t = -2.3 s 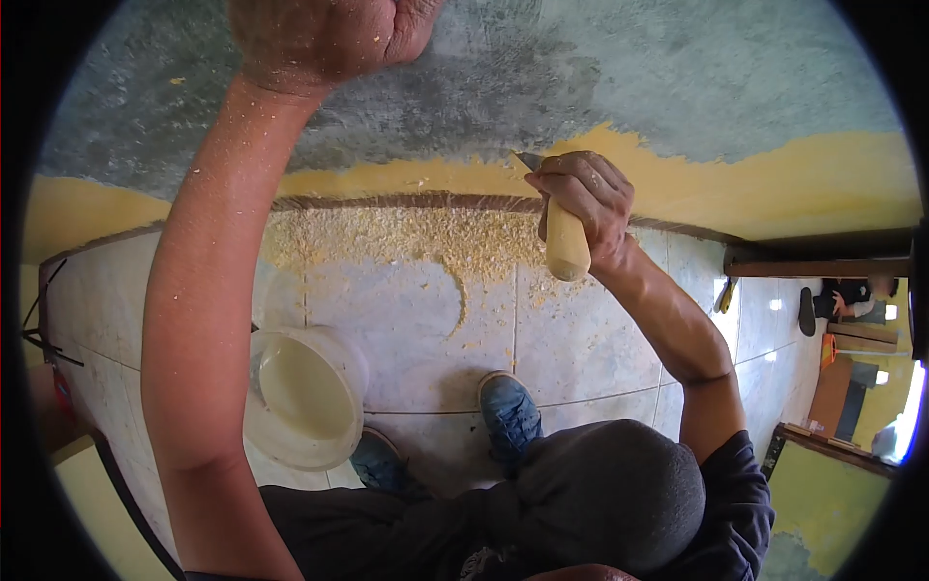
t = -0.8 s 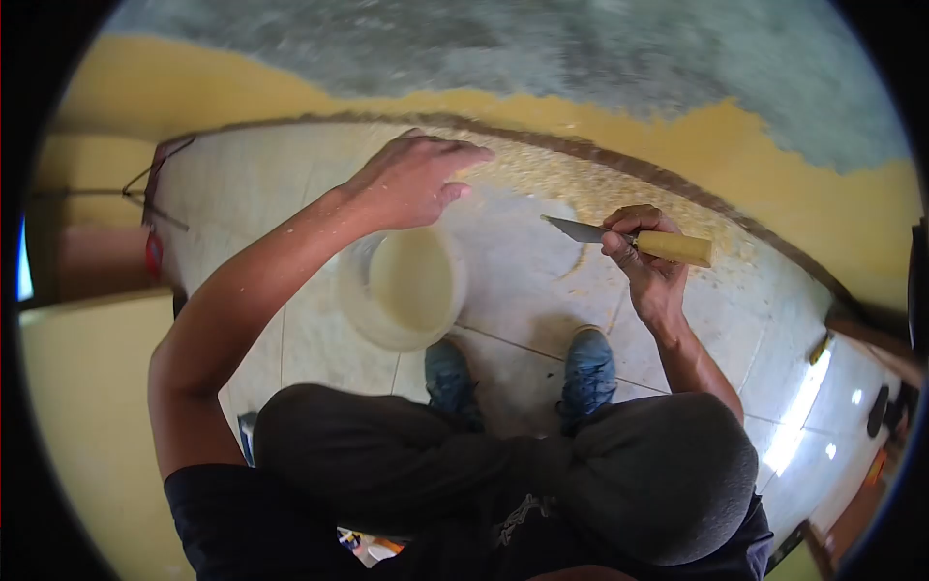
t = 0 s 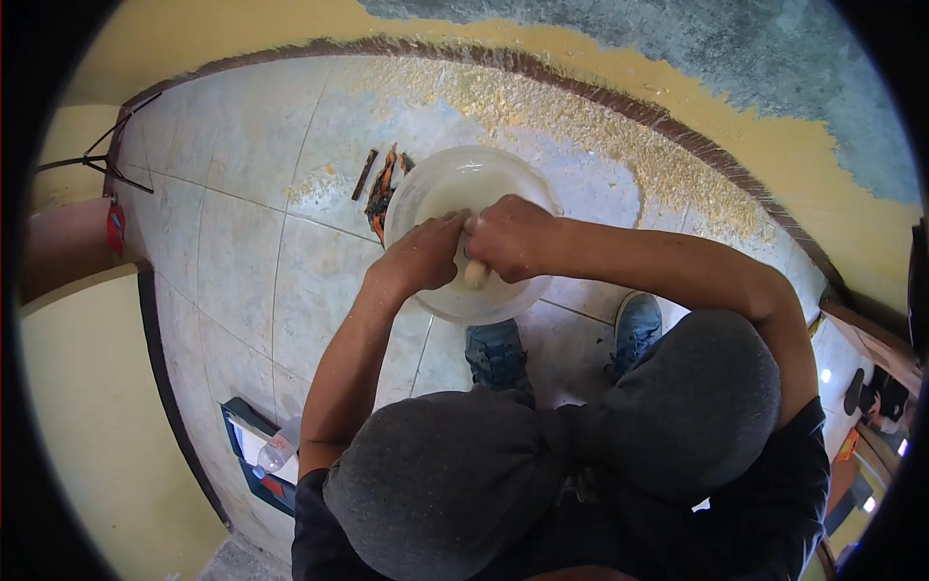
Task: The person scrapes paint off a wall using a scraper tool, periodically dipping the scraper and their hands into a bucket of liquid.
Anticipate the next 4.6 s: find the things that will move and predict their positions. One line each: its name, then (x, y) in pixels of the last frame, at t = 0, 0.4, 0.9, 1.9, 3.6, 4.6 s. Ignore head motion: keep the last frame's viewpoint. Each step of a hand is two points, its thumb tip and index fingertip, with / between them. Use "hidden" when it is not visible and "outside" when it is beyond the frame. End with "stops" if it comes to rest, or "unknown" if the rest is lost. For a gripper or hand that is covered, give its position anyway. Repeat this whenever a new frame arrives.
paint scraper with wooden handle: (475, 261) (506, 212) (527, 253) (609, 271) (821, 164) (785, 179)
left hand: (440, 258)/(465, 217) (488, 249)/(502, 228) (469, 240)/(476, 241) (474, 249)/(482, 229) unknown
right hand: (497, 266)/(494, 256) (486, 253)/(500, 227) (524, 262)/(515, 254) (595, 274)/(592, 265) (802, 144)/(809, 139) (771, 152)/(772, 144)

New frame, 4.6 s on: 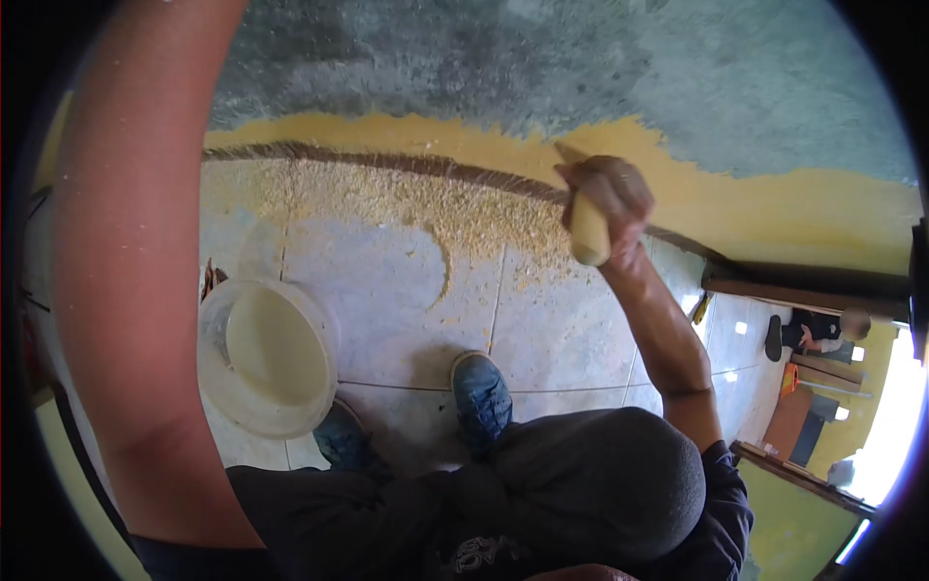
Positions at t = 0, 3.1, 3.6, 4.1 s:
paint scraper with wooden handle: (584, 208) hidden hidden (562, 194)

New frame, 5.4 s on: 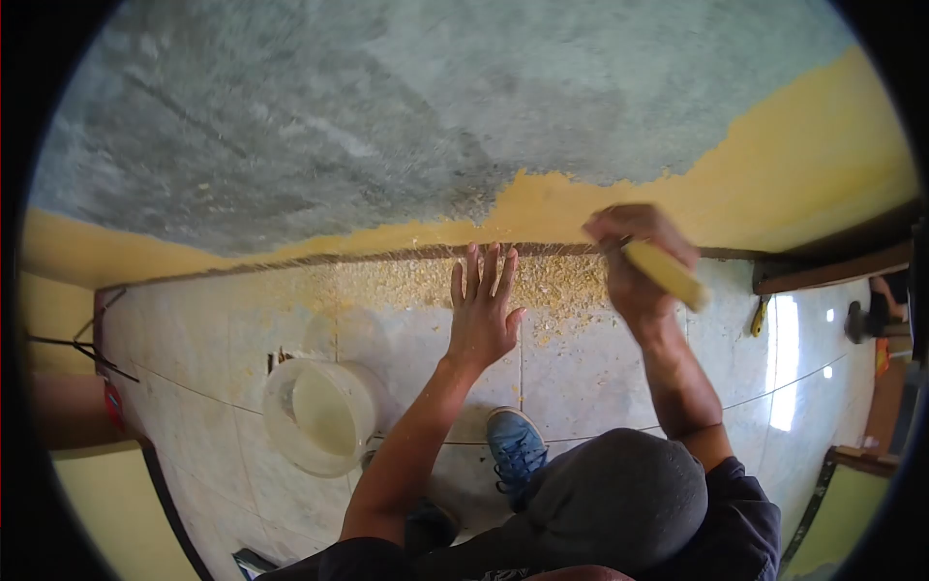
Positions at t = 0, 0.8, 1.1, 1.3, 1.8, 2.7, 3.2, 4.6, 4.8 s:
paint scraper with wooden handle: (646, 259) (554, 242) (561, 235) (561, 244) (539, 250) (542, 260) (525, 260) (499, 266) (505, 261)
left hand: (525, 311)/(515, 254) (473, 315)/(444, 269) (478, 332)/(457, 285) (485, 334)/(460, 286) (423, 215)/(359, 147) (381, 141)/(322, 87) (380, 144)/(327, 91) stops
right hand: (601, 225)/(599, 226) (529, 223)/(520, 212) (523, 219)/(520, 205) (525, 231)/(522, 224) (526, 221)/(509, 224) (506, 238)/(513, 230) (495, 237)/(496, 227) (483, 247)/(479, 238) (476, 238)/(472, 228)

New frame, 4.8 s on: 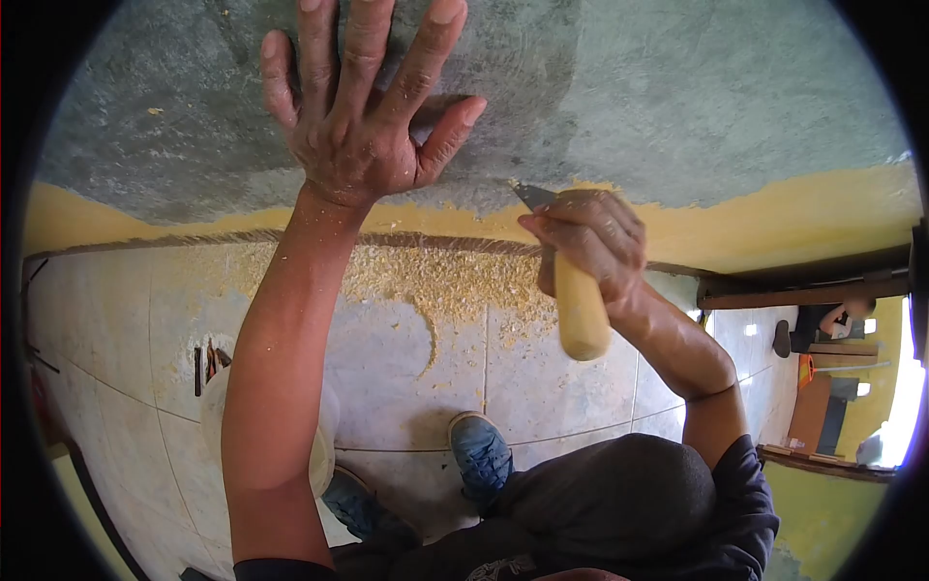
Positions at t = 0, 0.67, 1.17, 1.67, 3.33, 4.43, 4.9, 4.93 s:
paint scraper with wooden handle: (570, 273) (546, 270) (631, 302) (569, 266) (466, 276) hidden (437, 267) (438, 272)
left hand: (469, 103)/outside (480, 106)/outside (514, 214)/(507, 161) (400, 109)/outside (301, 19)/outside unknown
right hand: (532, 241)/(538, 230) (529, 243)/(531, 228) (591, 275)/(606, 277) (538, 254)/(541, 245) (444, 254)/(449, 251) unknown

